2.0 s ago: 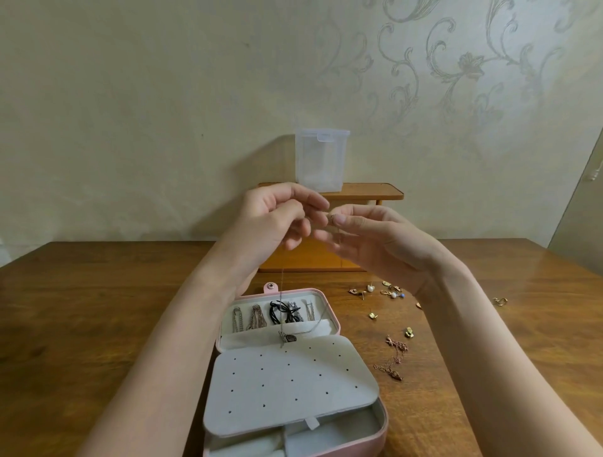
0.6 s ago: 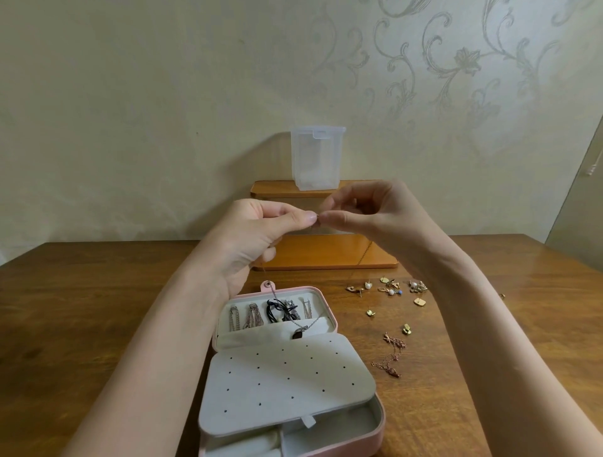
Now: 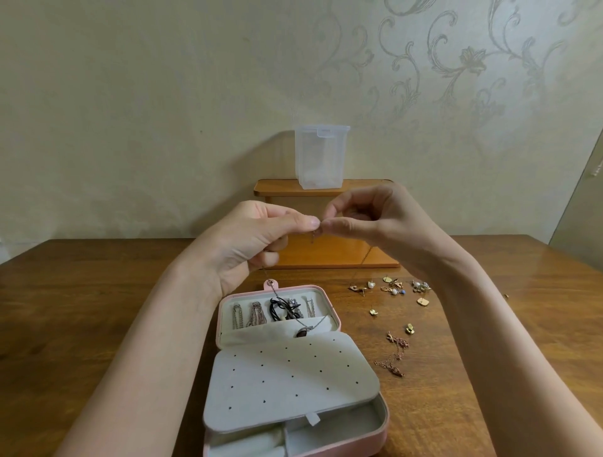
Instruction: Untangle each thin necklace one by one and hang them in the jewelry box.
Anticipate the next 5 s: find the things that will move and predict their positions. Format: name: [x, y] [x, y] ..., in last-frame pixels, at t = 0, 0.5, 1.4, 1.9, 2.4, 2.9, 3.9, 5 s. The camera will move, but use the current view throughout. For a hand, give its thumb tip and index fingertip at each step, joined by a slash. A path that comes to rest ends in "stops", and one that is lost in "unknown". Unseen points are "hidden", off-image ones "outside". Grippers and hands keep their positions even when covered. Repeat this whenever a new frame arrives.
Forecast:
left hand: [322, 229]/[321, 239] [314, 212]/[318, 223] [316, 213]/[324, 221] [310, 201]/[317, 206] [309, 214]/[314, 216] [313, 216]/[316, 221] [318, 217]/[321, 222] [298, 207]/[306, 202]
right hand: [324, 230]/[320, 231] [307, 214]/[307, 216] [317, 209]/[313, 207] [317, 203]/[317, 199] [310, 217]/[325, 194] [313, 217]/[326, 187] [324, 214]/[326, 188] [309, 217]/[321, 190]

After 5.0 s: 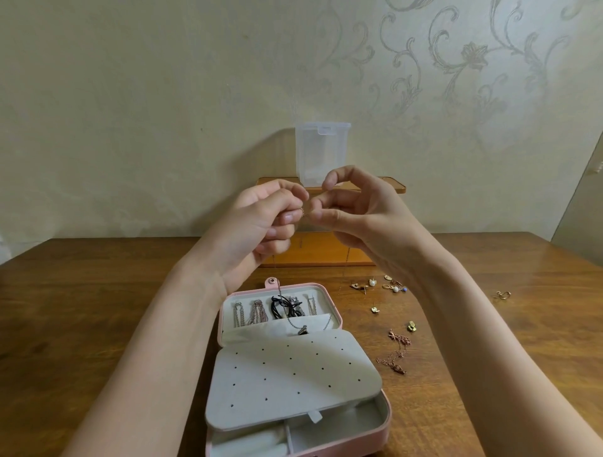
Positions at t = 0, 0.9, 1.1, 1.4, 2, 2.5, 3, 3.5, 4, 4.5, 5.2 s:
left hand: [299, 205]/[307, 199] [300, 203]/[313, 200] [299, 204]/[312, 201] [297, 204]/[311, 202] [315, 210]/[318, 212] [313, 211]/[314, 213] [287, 201]/[289, 203] [315, 208]/[319, 213] [316, 217]/[322, 224] [316, 220]/[323, 227] [318, 221]/[328, 227]
right hand: [310, 214]/[322, 187] [308, 218]/[322, 190] [311, 215]/[325, 189] [318, 212]/[330, 185] [321, 210]/[331, 184] [329, 209]/[333, 185] [329, 213]/[335, 193] [315, 212]/[324, 177] [317, 223]/[321, 190] [319, 227]/[321, 191] [323, 226]/[325, 189]

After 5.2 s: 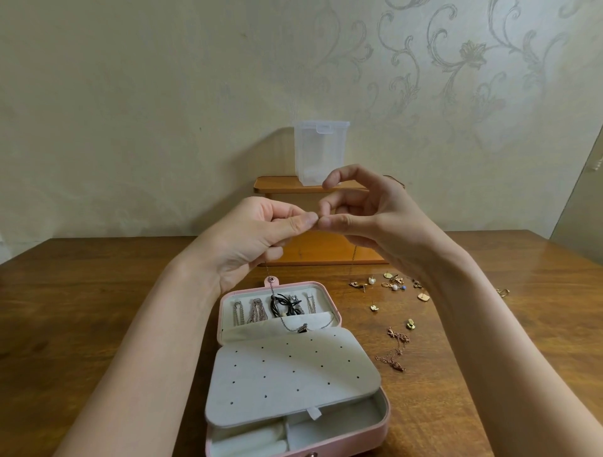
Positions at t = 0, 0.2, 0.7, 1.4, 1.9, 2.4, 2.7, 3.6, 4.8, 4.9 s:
thin silver necklace with dark pendant: [302, 328] [303, 328] [303, 328] [303, 327] [303, 328] [303, 328] [303, 328] [302, 328] [310, 222] [303, 237]
left hand: [317, 219]/[327, 226] [320, 221]/[328, 228] [317, 206]/[329, 217] [300, 189]/[306, 186] [299, 187]/[307, 186] [298, 189]/[306, 187] [301, 196]/[313, 198] [315, 199]/[319, 209] [300, 223]/[300, 246] [298, 227]/[298, 254]
right hand: [322, 224]/[323, 187] [324, 225]/[323, 187] [328, 214]/[330, 184] [314, 209]/[317, 185] [317, 209]/[322, 189] [311, 213]/[317, 193] [318, 212]/[324, 193] [332, 203]/[333, 175] [377, 154]/[383, 153] [357, 210]/[361, 220]

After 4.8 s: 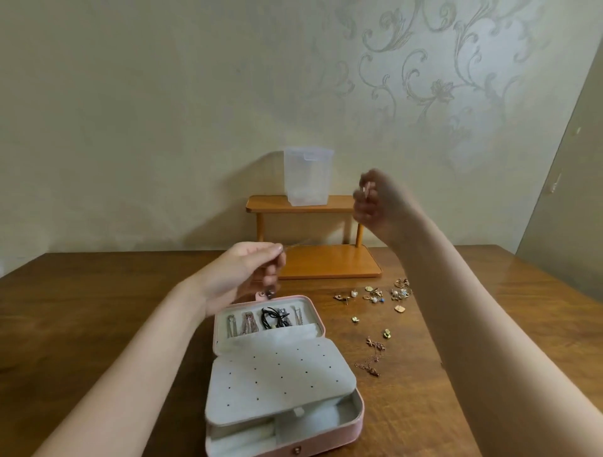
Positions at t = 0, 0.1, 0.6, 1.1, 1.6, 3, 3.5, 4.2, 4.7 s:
thin silver necklace with dark pendant: [297, 245] [291, 258] [297, 261] [307, 262] [311, 284] [309, 288] [313, 291] [308, 297] [311, 291]
left hand: [287, 247]/[287, 267] [286, 249]/[286, 273] [293, 256]/[294, 271] [280, 270]/[276, 280] [281, 255]/[282, 257] [309, 266]/[294, 260] [311, 268]/[293, 258] [302, 290]/[290, 278] [316, 265]/[297, 261]
right hand: [355, 186]/[359, 186] [338, 233]/[341, 242] [307, 245]/[303, 259] [309, 253]/[314, 263] [308, 258]/[314, 266] [303, 263]/[315, 267] [314, 277]/[328, 292] [294, 265]/[298, 269] [320, 258]/[331, 266]

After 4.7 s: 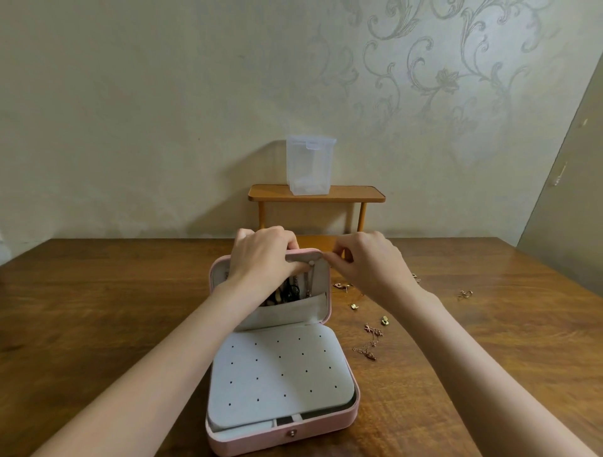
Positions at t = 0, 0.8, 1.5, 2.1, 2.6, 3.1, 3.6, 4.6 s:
thin silver necklace with dark pendant: [311, 277] [309, 282] [309, 281] [310, 285] [302, 302] hidden hidden hidden
thin rose-gold necklace: [370, 342] [370, 342] [370, 342] [370, 342] [372, 351] [374, 360] [407, 318] [407, 317]
pink jewelry box: [280, 352] [281, 353] [282, 352] [279, 353] [281, 365] [288, 370] stops
left hand: [317, 252]/[298, 248] [309, 249]/[293, 246] [310, 250]/[293, 247] [314, 257]/[296, 254] [290, 275]/[286, 280] [349, 306]/[355, 310] [392, 269]/[399, 270] [380, 318]/[385, 306]
right hand: [321, 245]/[331, 254] [310, 260]/[309, 258] [314, 275]/[311, 272] [318, 294]/[308, 295] [312, 303]/[306, 304] [373, 356]/[375, 351] [386, 241]/[390, 260] [423, 235]/[425, 238]

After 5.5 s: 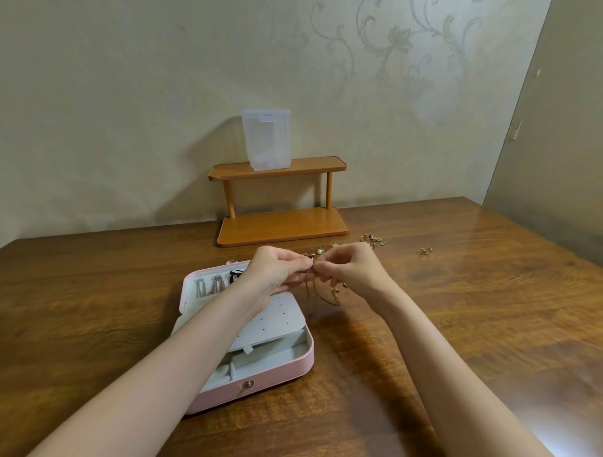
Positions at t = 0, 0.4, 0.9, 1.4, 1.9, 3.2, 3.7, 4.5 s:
thin rose-gold necklace: [316, 283] [312, 287] [314, 288] [314, 298] [312, 302] [311, 291] [309, 290] [314, 299]
left hand: [312, 261]/[314, 260] [311, 262]/[311, 266] [313, 270]/[314, 268] [315, 268]/[311, 266] [318, 277]/[309, 279] [314, 264]/[311, 248] [314, 260]/[315, 261] [313, 267]/[312, 271]
right hand: [314, 262]/[312, 267] [312, 263]/[309, 272] [316, 263]/[314, 275] [312, 266]/[316, 279] [311, 272]/[309, 281] [314, 264]/[311, 267] [314, 260]/[311, 265] [318, 261]/[318, 263]

